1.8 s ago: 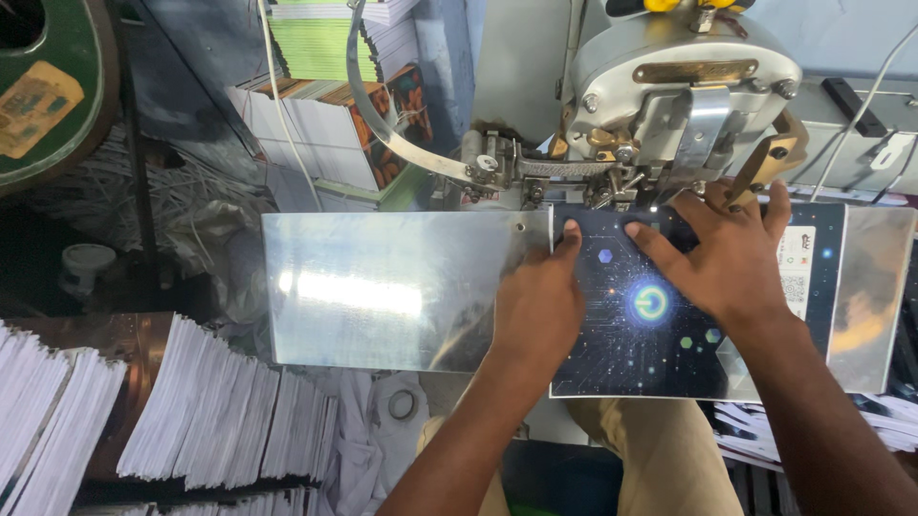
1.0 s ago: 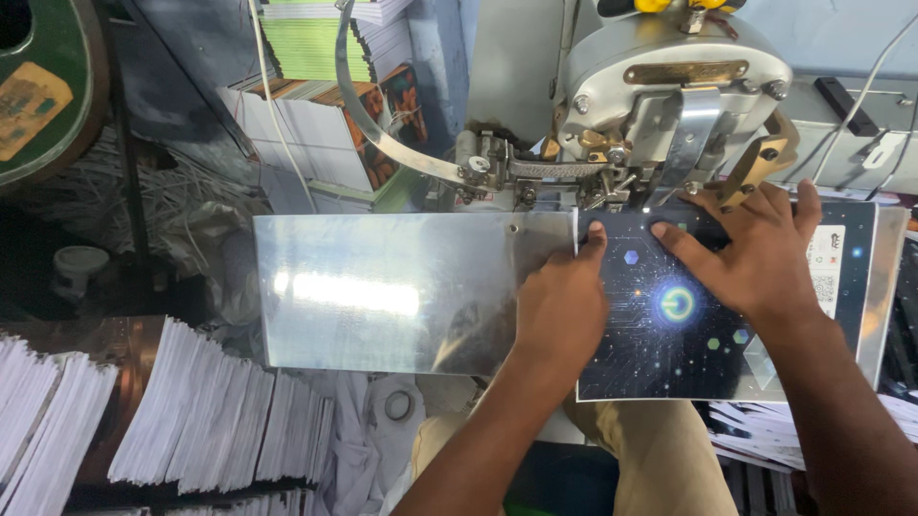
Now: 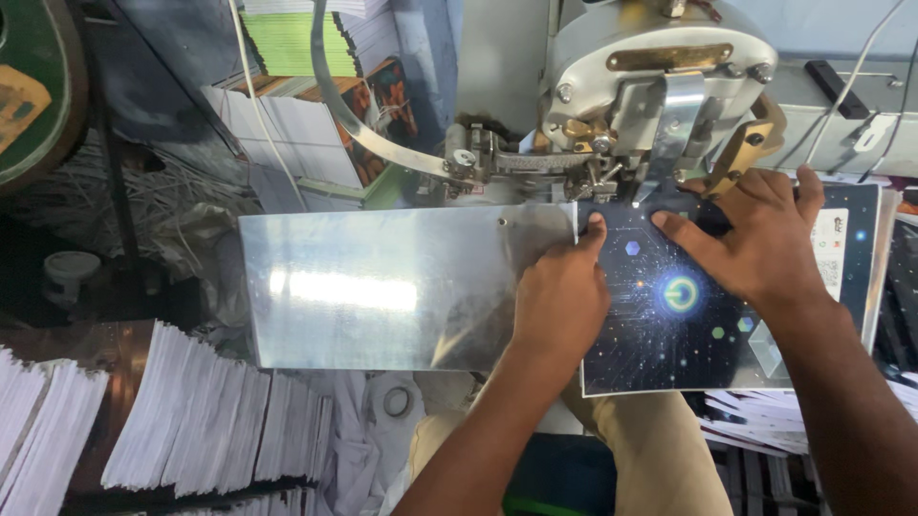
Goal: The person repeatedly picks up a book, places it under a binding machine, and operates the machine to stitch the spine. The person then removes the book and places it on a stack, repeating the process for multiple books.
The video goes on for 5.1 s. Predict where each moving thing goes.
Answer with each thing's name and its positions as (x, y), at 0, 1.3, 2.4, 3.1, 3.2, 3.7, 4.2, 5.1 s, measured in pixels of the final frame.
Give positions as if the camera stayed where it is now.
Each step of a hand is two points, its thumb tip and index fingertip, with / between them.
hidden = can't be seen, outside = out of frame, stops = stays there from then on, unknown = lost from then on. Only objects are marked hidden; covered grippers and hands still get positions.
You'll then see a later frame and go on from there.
glossy navy and white book with a futuristic face cover: (726, 292) (784, 301) outside outside outside hidden outside outside
left hand: (596, 267)/(597, 218) (633, 295)/(622, 226) (806, 337)/(797, 298) outside/(899, 246) outside outside (806, 290)/(812, 293) (756, 268)/(754, 264)
right hand: (663, 235)/(694, 196) (737, 267)/(744, 189) (906, 253)/outside outside outside outside (800, 406)/(857, 348) (876, 422)/(906, 411)

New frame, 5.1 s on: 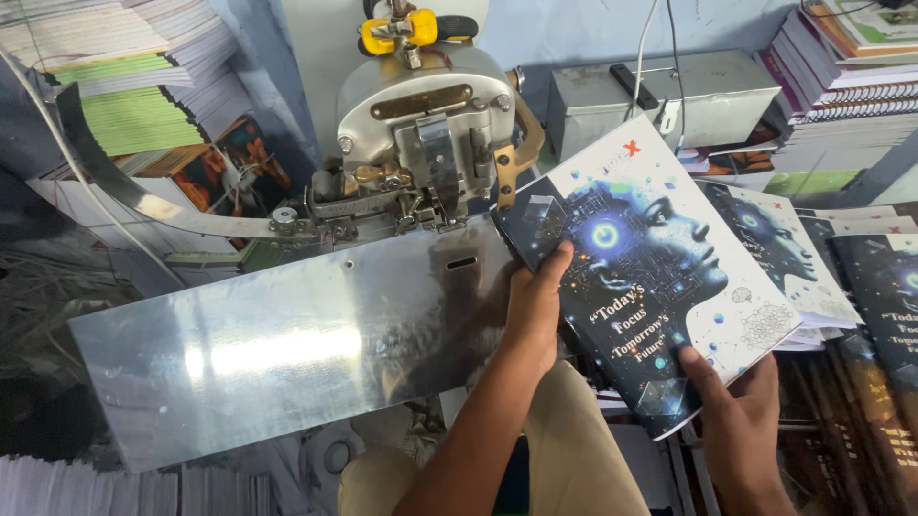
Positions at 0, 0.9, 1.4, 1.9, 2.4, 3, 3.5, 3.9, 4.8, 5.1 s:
glossy navy and white book with a futuristic face cover: (645, 272) (767, 207) (784, 217) (770, 234) (769, 241) (762, 242) stops
left hand: (565, 247)/(573, 242) (561, 231)/(581, 250) (567, 237)/(582, 253) (569, 238)/(585, 255) (571, 242)/(584, 255) (575, 249)/(585, 256) (572, 263)/(585, 259) (561, 272)/(577, 272) (419, 294)/(411, 285) (361, 305)/(345, 290)
right hand: (687, 353)/(716, 336) (790, 304)/(789, 269) (805, 270)/(806, 255) (786, 274)/(782, 279) (782, 291)/(796, 297) (755, 230)/(804, 203) (585, 232)/(593, 196) (545, 248)/(535, 211) (443, 299)/(439, 260) (400, 313)/(385, 280)

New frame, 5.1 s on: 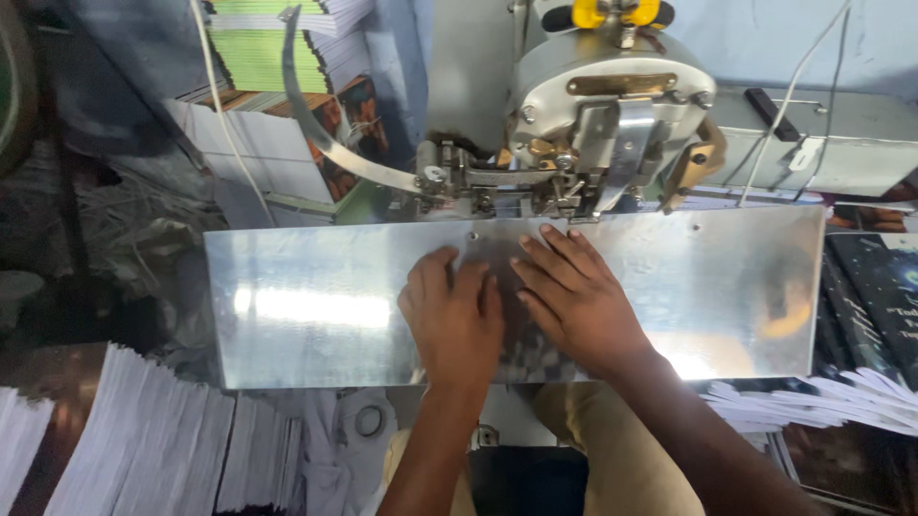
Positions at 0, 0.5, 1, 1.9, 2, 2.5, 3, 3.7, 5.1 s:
left hand: (491, 282)/(481, 263) (417, 279)/(417, 261) (371, 288)/(370, 262) (191, 312)/(162, 278) (136, 321)/(95, 291) outside outside outside (230, 472)/(170, 421)
right hand: (524, 298)/(516, 263) (464, 284)/(443, 248) (381, 278)/(369, 215) (356, 272)/(397, 205) (357, 273)/(396, 207) (359, 274)/(398, 207) (363, 274)/(401, 207) (357, 293)/(395, 223) (206, 350)/(199, 320)

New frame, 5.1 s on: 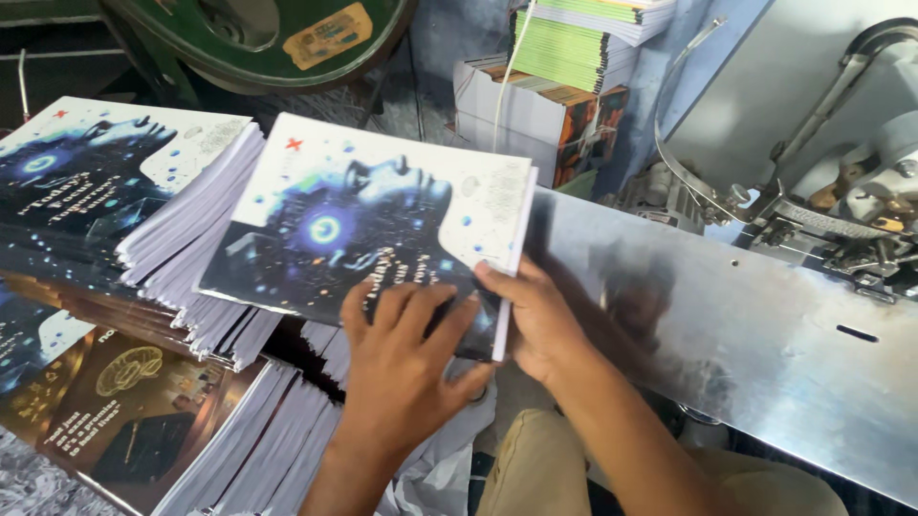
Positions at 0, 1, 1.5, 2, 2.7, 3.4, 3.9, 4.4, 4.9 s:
glossy navy and white book with a futuristic face cover: (373, 232) (576, 267) (607, 281) (618, 291) (614, 296) (621, 292) (603, 295) (563, 291) (514, 273)
left hand: (486, 369)/(468, 308) (556, 237)/(567, 147) (577, 239)/(602, 201) (594, 245)/(626, 207) (533, 208)/(517, 165) (492, 281)/(497, 275) (495, 308)/(502, 282) (450, 305)/(454, 277) (410, 297)/(415, 272)
right hand: (483, 268)/(473, 244) (659, 305)/(648, 273) (691, 331)/(679, 302) (699, 345)/(690, 317) (694, 345)/(685, 317) (706, 341)/(690, 314) (698, 339)/(677, 314) (699, 354)/(697, 288) (629, 393)/(616, 355)

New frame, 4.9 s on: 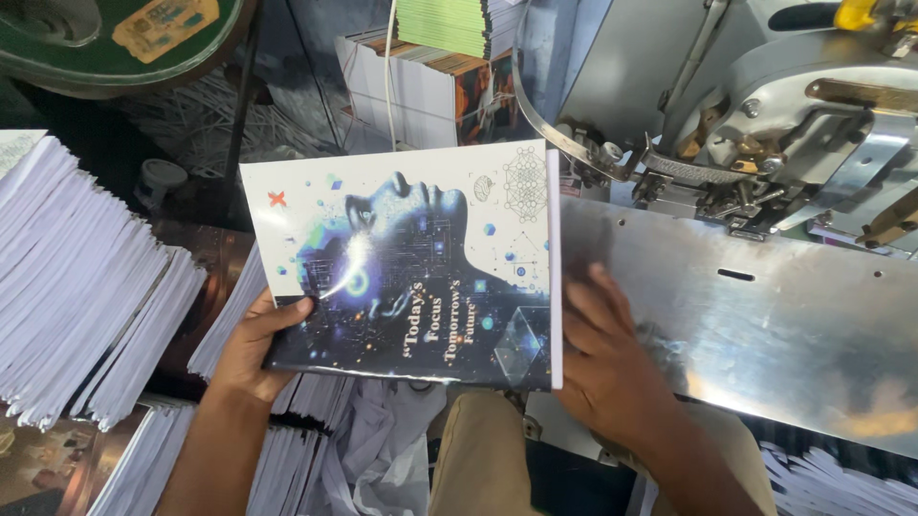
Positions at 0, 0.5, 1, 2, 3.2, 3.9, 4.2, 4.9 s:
glossy navy and white book with a futuristic face cover: (410, 267) (360, 242) (352, 225) (431, 238) (489, 266) (536, 279) (558, 284) (605, 297)
left hand: (307, 306)/(313, 277) (109, 264)/(239, 234) (101, 270)/(218, 248) (337, 180)/(328, 176) (411, 203)/(378, 204) (456, 211)/(430, 217) (477, 218)/(452, 225) (519, 231)/(492, 238)
right hand: (540, 376)/(523, 339) (493, 362)/(477, 344) (473, 313)/(456, 286) (535, 229)/(521, 227) (588, 241)/(603, 257) (644, 253)/(657, 257) (671, 259)/(686, 272) (722, 271)/(737, 286)

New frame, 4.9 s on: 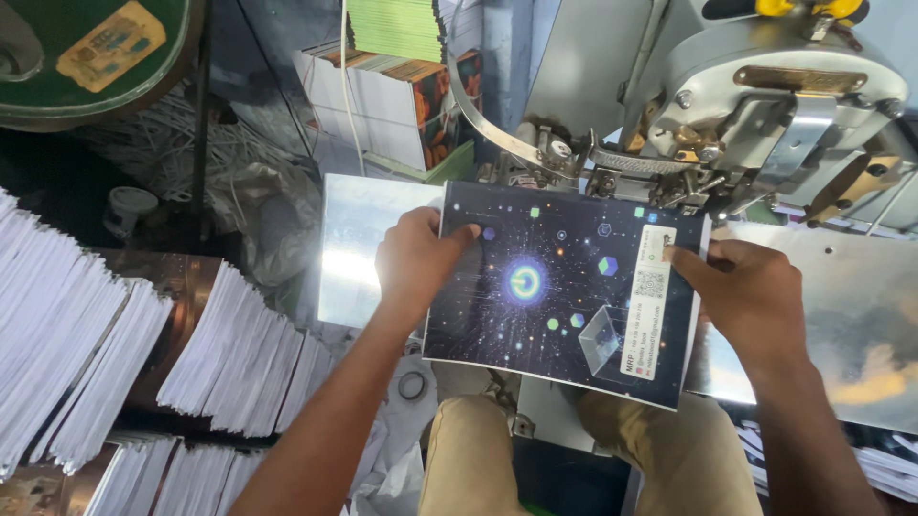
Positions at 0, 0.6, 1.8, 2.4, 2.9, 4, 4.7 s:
glossy navy and white book with a futuristic face cover: (564, 291) (591, 291) (603, 293) (611, 297) (639, 303) (680, 309) (687, 312)
left hand: (475, 232)/(451, 240) (502, 238)/(476, 238) (517, 239)/(485, 249) (521, 247)/(508, 219) (548, 251)/(536, 224) (592, 255)/(579, 226) (599, 259)/(586, 228)
right hand: (673, 257)/(690, 270) (698, 268)/(752, 214) (716, 272)/(746, 216) (723, 272)/(749, 218) (685, 268)/(740, 218) (709, 284)/(767, 213) (716, 288)/(778, 219)

